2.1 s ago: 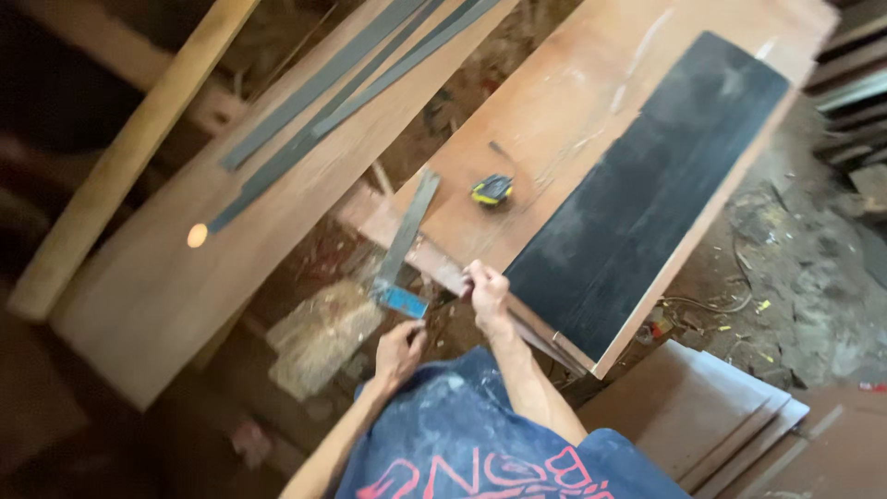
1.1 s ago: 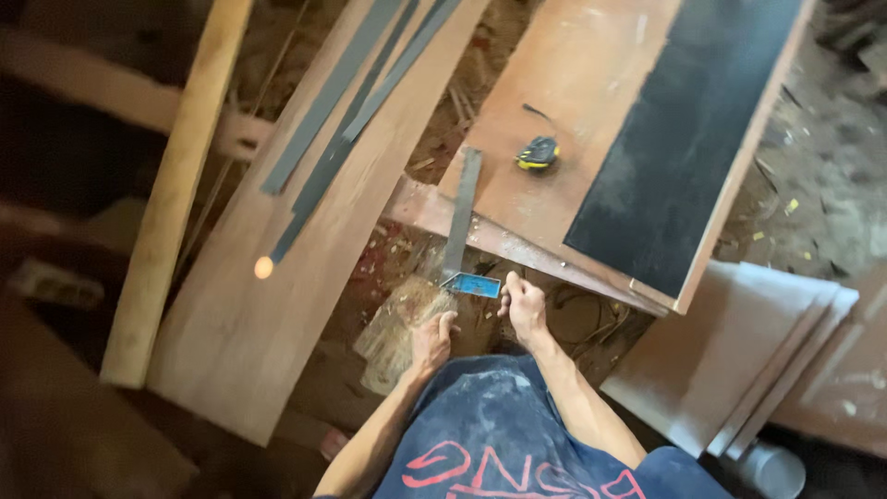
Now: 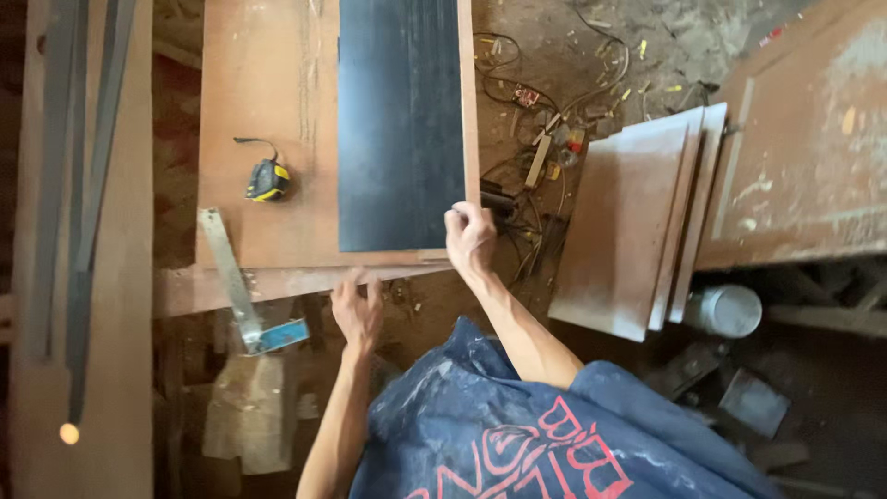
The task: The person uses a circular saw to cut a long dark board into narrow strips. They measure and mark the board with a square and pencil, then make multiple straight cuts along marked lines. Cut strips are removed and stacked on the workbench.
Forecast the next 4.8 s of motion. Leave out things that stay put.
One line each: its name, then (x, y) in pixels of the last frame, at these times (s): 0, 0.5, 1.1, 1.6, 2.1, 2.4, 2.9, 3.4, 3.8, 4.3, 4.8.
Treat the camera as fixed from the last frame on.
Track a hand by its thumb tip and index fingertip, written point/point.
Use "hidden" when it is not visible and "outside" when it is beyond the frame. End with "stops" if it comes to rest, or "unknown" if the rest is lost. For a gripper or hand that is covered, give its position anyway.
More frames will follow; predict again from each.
steel try square with blue handle: (237, 297) (237, 297) (237, 297) (237, 297) (237, 297) (237, 297) (237, 297) (237, 297) (237, 297) (237, 297) (238, 278)
long dark board: (401, 118) (405, 95) (404, 94) (411, 92) (414, 105) (408, 106) (406, 184) (410, 196) (412, 192) (418, 163) (419, 141)
left hand: (376, 280)/(358, 269) (373, 235)/(333, 231) (368, 232)/(352, 232) (373, 244)/(358, 234) (362, 235)/(355, 233) (359, 234)/(352, 233) (362, 236)/(346, 224) (359, 233)/(345, 229) (358, 239)/(346, 234) (352, 250)/(334, 243) (253, 297)/(228, 304)
right hand: (447, 215)/(451, 214) (466, 241)/(474, 221) (472, 232)/(482, 219) (483, 235)/(493, 227) (479, 238)/(485, 230) (475, 232)/(479, 226) (479, 237)/(477, 228) (479, 241)/(479, 232) (479, 244)/(479, 235) (481, 238)/(488, 226) (358, 279)/(356, 272)

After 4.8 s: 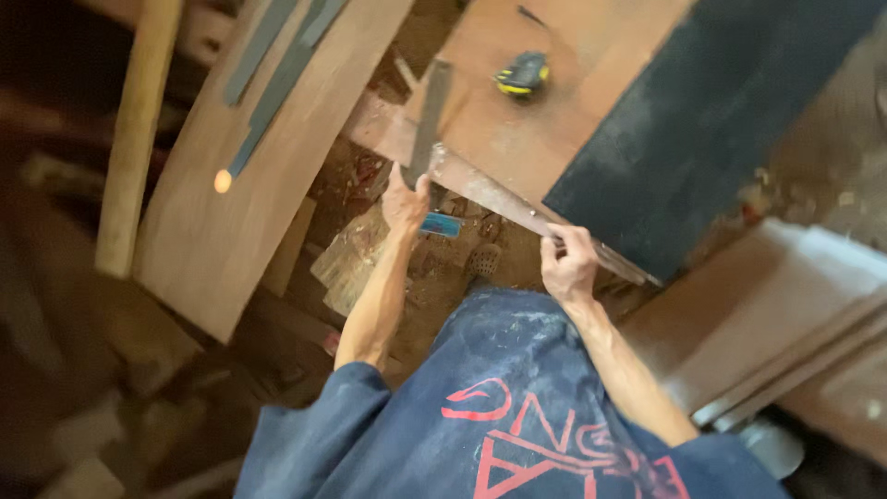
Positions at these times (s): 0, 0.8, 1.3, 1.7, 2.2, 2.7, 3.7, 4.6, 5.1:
steel try square with blue handle: (423, 150) (647, 309) (720, 369) (752, 385) (667, 381) (643, 380) (607, 381) (500, 389) (487, 307)
left hand: (426, 177)/(398, 166) (606, 316)/(605, 285) (746, 391)/(758, 369) (767, 392)/(776, 372) (724, 380)/(719, 361) (731, 384)/(714, 367) (668, 391)/(648, 380) (525, 351)/(509, 360) (486, 298)/(490, 309)
right hand: (551, 236)/(553, 228) (743, 327)/(725, 304) (769, 376)/(750, 371) (814, 383)/(809, 381) (771, 358)/(771, 363) (772, 353)/(753, 351) (705, 386)/(683, 399) (571, 332)/(575, 336) (513, 255)/(515, 251)

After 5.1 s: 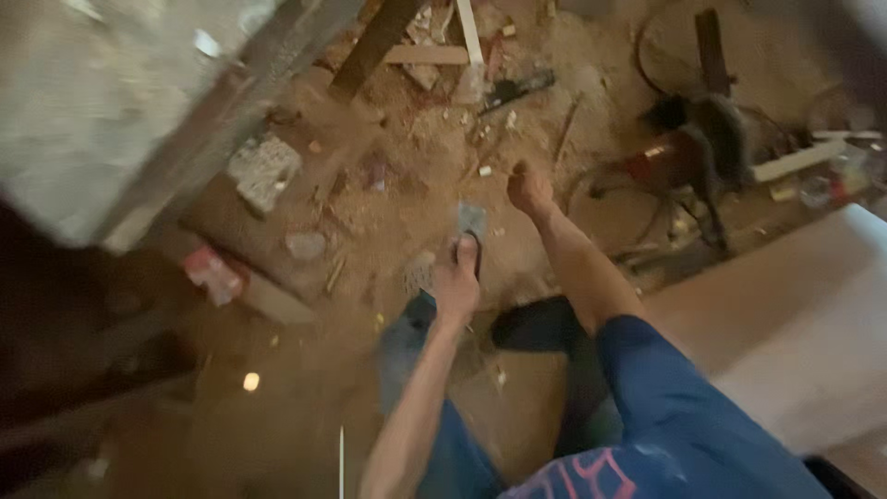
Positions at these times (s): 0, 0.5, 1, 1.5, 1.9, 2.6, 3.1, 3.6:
steel try square with blue handle: (464, 256) (466, 223) (472, 245) outside hidden outside hidden outside
left hand: (468, 239)/(467, 260) (475, 203)/(480, 214) (489, 219)/(492, 227) outside outside outside outside outside
right hand: (514, 177)/(517, 170) (481, 125)/(481, 108) (478, 210)/(483, 202) outside/(880, 417) outside outside outside outside

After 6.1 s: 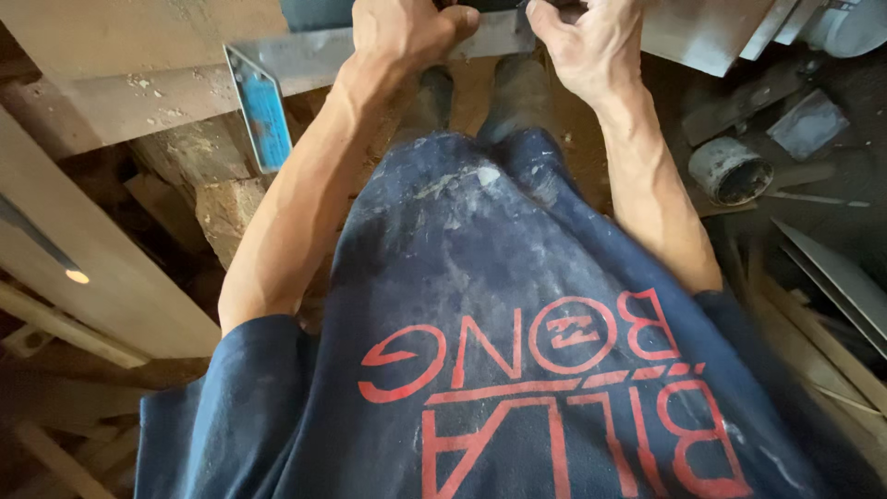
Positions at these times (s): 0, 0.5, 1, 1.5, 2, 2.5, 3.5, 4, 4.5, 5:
steel try square with blue handle: (353, 53) (348, 44) (351, 41) (356, 42) (354, 40) (362, 113) (335, 139) (315, 163) (339, 159) (324, 150)
black pencil: hidden hidden hidden outside outside outside outside (395, 12) outside (263, 3)
left hand: (475, 13)/(450, 3) (473, 28)/(448, 15) (475, 30)/(448, 17) (475, 28)/(447, 14) (474, 23)/(446, 6) (459, 53)/(430, 46) (370, 91)/(352, 95) (353, 143)/(334, 122) (362, 146)/(348, 122) (324, 126)/(335, 108)

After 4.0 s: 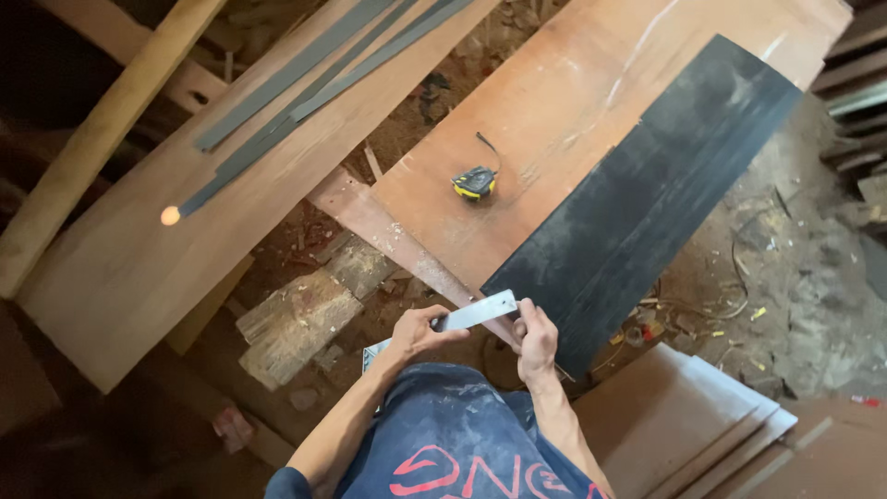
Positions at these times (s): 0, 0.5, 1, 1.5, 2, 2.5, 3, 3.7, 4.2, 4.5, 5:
steel try square with blue handle: (435, 324) (440, 335) (440, 325) (398, 329) (409, 326) (446, 273) (499, 251) (470, 217) stops
black pencil: (527, 316) (531, 300) (512, 272) (461, 221) (455, 240) (528, 289) (630, 364) (525, 257) (516, 273) stops
left hand: (464, 336)/(451, 321) (461, 341)/(452, 327) (454, 317)/(456, 317) (404, 335)/(407, 333) (420, 325)/(421, 326) (464, 277)/(447, 272) (507, 267)/(503, 239) (489, 221)/(480, 193) (617, 415)/(629, 414) (606, 405)/(599, 400) (512, 400)/(504, 397)
right hand: (528, 301)/(515, 303) (511, 319)/(508, 312) (516, 308)/(516, 282) (462, 256)/(459, 242) (465, 270)/(459, 261) (518, 297)/(527, 280) (610, 373)/(598, 375) (534, 289)/(554, 280) (599, 398)/(600, 396) (567, 368)/(568, 366) (539, 324)/(537, 322)

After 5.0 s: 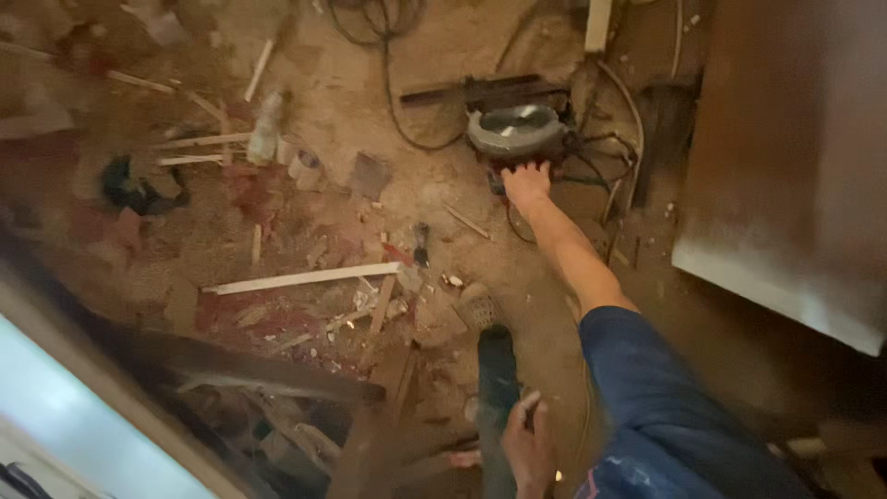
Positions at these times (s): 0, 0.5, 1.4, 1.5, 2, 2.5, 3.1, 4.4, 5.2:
red and grey circular saw: (516, 136) (573, 328) outside outside outside outside outside outside outside
left hand: (540, 407)/(535, 398) (590, 475)/(589, 457) outside outside outside outside outside outside outside
right hand: (512, 185)/(510, 178) (541, 330)/(541, 299) outside outside outside outside outside outside outside

